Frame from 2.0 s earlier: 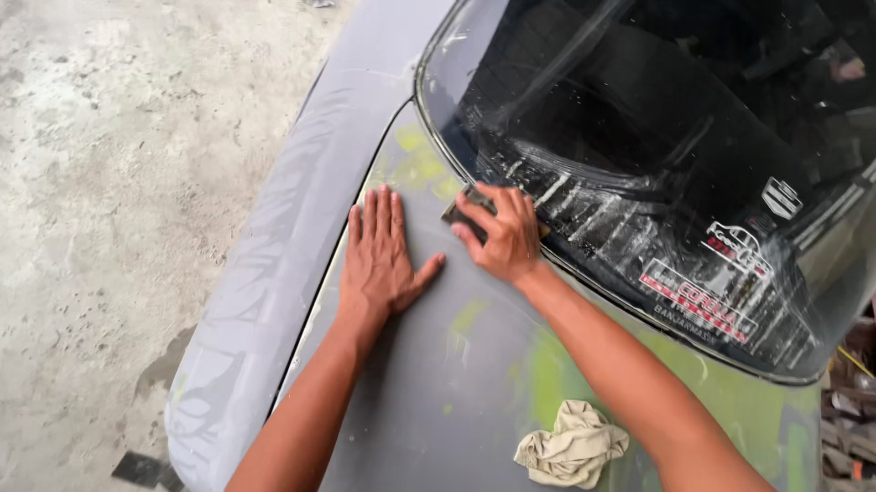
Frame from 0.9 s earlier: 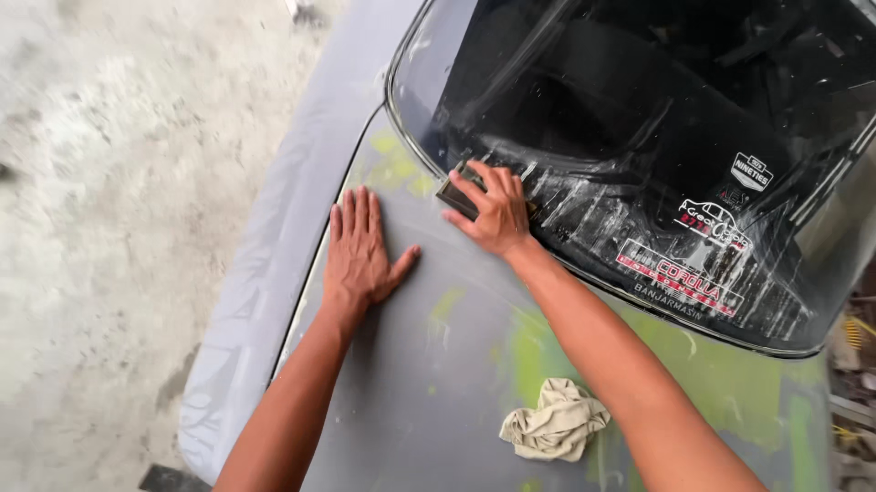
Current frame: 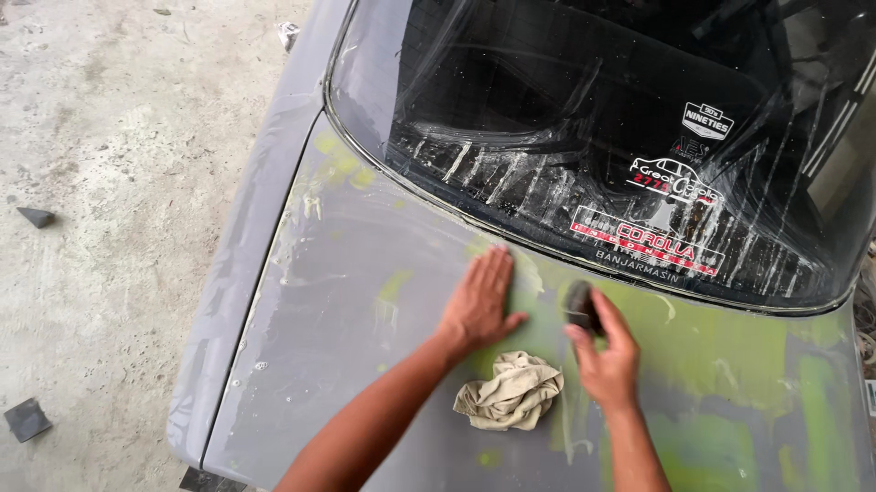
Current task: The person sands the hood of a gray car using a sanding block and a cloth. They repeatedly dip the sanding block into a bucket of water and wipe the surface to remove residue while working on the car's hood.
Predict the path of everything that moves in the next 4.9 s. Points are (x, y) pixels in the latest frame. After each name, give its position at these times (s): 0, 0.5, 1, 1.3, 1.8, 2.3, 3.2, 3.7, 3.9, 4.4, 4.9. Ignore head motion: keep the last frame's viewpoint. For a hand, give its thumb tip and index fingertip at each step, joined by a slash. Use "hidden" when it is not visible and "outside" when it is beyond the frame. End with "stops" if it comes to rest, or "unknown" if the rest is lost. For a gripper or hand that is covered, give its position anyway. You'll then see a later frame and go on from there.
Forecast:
dark sanding block: (582, 309) (421, 257) (397, 226) (394, 216) (385, 223) (406, 207) (409, 254) (363, 289) (411, 251) (667, 487) (631, 469)
left hand: (534, 324)/(516, 264) (332, 323)/(280, 278) (328, 319)/(276, 274) (321, 315)/(270, 271) (329, 318)/(273, 274) (329, 319)/(277, 274) (331, 323)/(277, 278) (322, 315)/(277, 276) (328, 315)/(281, 275) (509, 272)/(468, 225) (457, 270)/(425, 220)
right hand: (572, 335)/(598, 300) (404, 284)/(408, 252) (378, 251)/(385, 223) (378, 237)/(382, 212) (364, 247)/(375, 220) (386, 228)/(397, 201) (388, 272)/(396, 249) (343, 313)/(351, 293) (384, 272)/(396, 251) outside/(671, 446) (679, 472)/(640, 435)

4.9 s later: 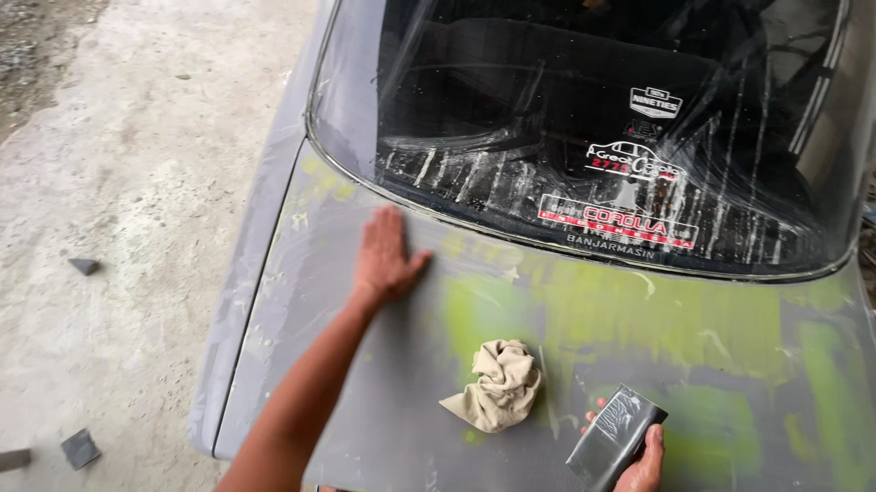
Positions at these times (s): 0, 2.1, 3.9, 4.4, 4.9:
dark sanding block: (616, 437) outside hidden hidden hidden
crumpled beige cloth: (497, 387) (335, 243) (396, 472) (320, 222) (382, 273)
left hand: (431, 260)/(398, 218) (334, 251)/(323, 245) outside/(403, 468) (322, 237)/(306, 217) (366, 289)/(369, 262)
right hand: (659, 434)/(625, 405) outside unknown

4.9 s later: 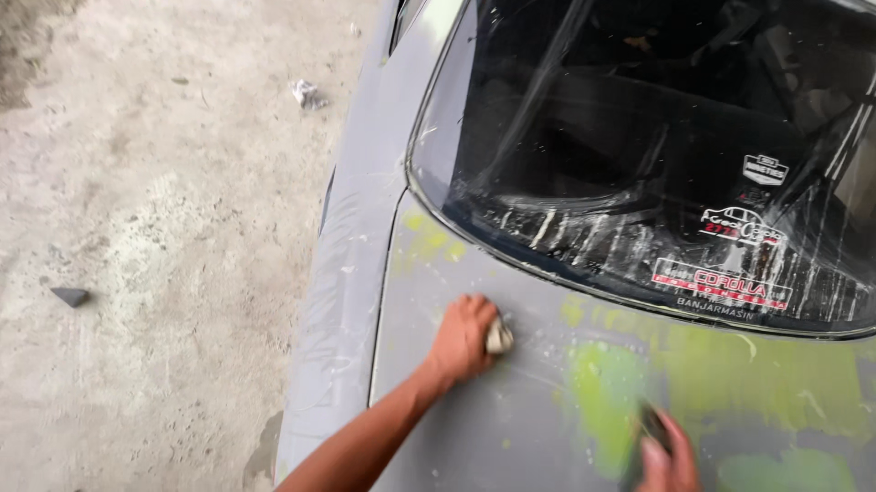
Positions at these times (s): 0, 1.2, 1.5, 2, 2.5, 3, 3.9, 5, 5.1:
dark sanding block: hidden (407, 238) (405, 258) (412, 263) (420, 263) (414, 282) (426, 294) (480, 298) (468, 303)
crumpled beige cloth: (497, 336) (339, 354) (344, 356) (341, 358) (347, 358) (344, 358) (346, 364) stops
left hand: (486, 356)/(491, 328) (346, 355)/(340, 342) (347, 359)/(341, 342) (347, 359)/(342, 344) (350, 360)/(346, 344) (349, 359)/(345, 344) (354, 369)/(349, 346) stops

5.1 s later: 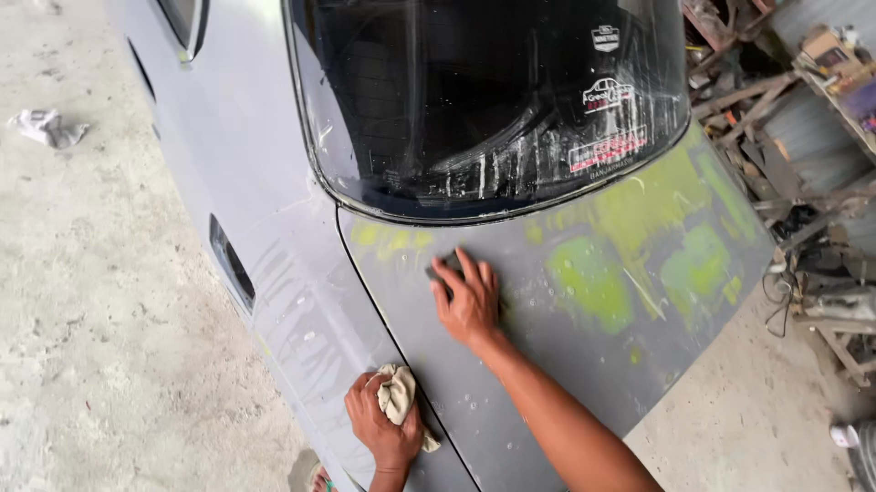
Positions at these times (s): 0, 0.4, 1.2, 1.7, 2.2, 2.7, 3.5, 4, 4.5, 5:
dark sanding block: (457, 276) (430, 247) (426, 237) (581, 386) (577, 305) (492, 275) (435, 265) (418, 236) (409, 256) (399, 269)
crumpled beige cloth: (397, 395) (396, 391) (397, 391) (409, 233) (557, 267) stops
left hand: (411, 399)/(390, 387) (414, 400)/(388, 383) (410, 394)/(389, 382) (426, 260)/(407, 241) (564, 324)/(531, 272) (347, 251)/(279, 263) (359, 264)/(314, 255) (359, 265)/(316, 256) (356, 267)/(316, 259) (348, 267)/(314, 257)
right hand: (434, 286)/(434, 266) (409, 266)/(411, 245) (408, 257)/(409, 234) (600, 366)/(591, 342) (575, 331)/(579, 287) (488, 297)/(487, 255) (414, 285)/(410, 254) (411, 273)/(407, 241) (397, 289)/(393, 256) (382, 289)/(382, 258)

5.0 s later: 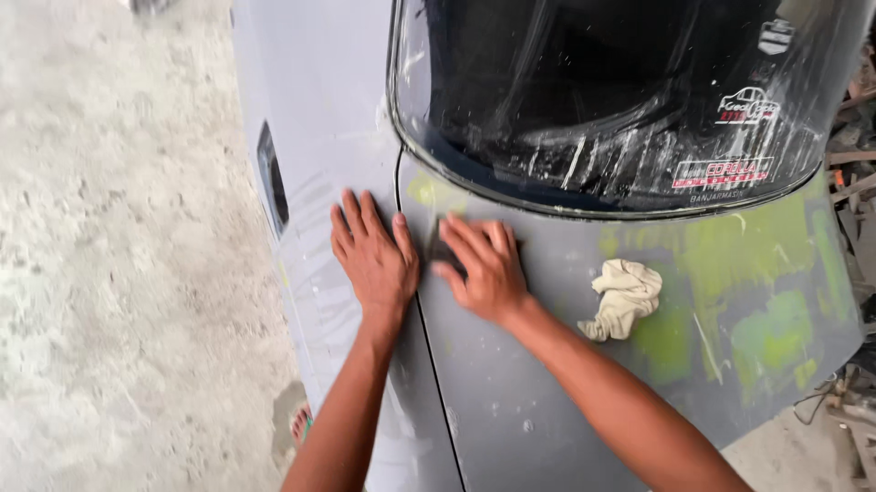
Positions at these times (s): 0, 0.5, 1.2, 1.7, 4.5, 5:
dark sanding block: (457, 243) (450, 196) (476, 241) (474, 213) (436, 178) (431, 195)
left hand: (401, 222)/(367, 199) (405, 225)/(370, 202) (406, 224)/(370, 202) (437, 229)/(390, 191) (290, 423)/(281, 414) unknown
right hand: (432, 260)/(442, 225) (426, 231)/(441, 196) (451, 264)/(456, 226) (456, 244)/(465, 206) (417, 203)/(405, 178) (410, 222)/(408, 204)

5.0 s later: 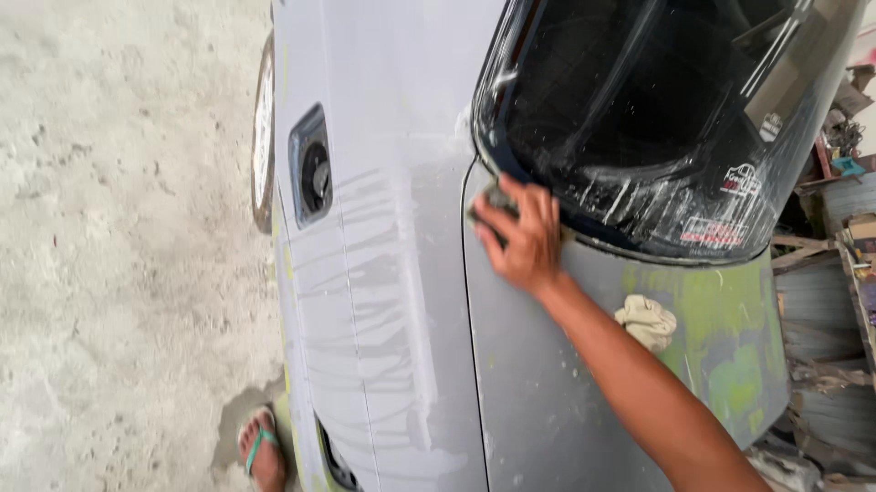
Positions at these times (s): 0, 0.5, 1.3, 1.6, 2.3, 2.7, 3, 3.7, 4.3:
dark sanding block: (504, 209) (517, 185) (527, 195) (518, 185) (507, 171) (504, 216) (528, 199) (664, 411) (521, 282)
right hand: (478, 232)/(478, 215) (492, 202)/(492, 182) (502, 223)/(498, 201) (492, 210)/(490, 190) (480, 198)/(475, 176) (480, 236)/(479, 218) (508, 218)/(511, 190) (712, 405)/(683, 368) (497, 283)/(516, 267)

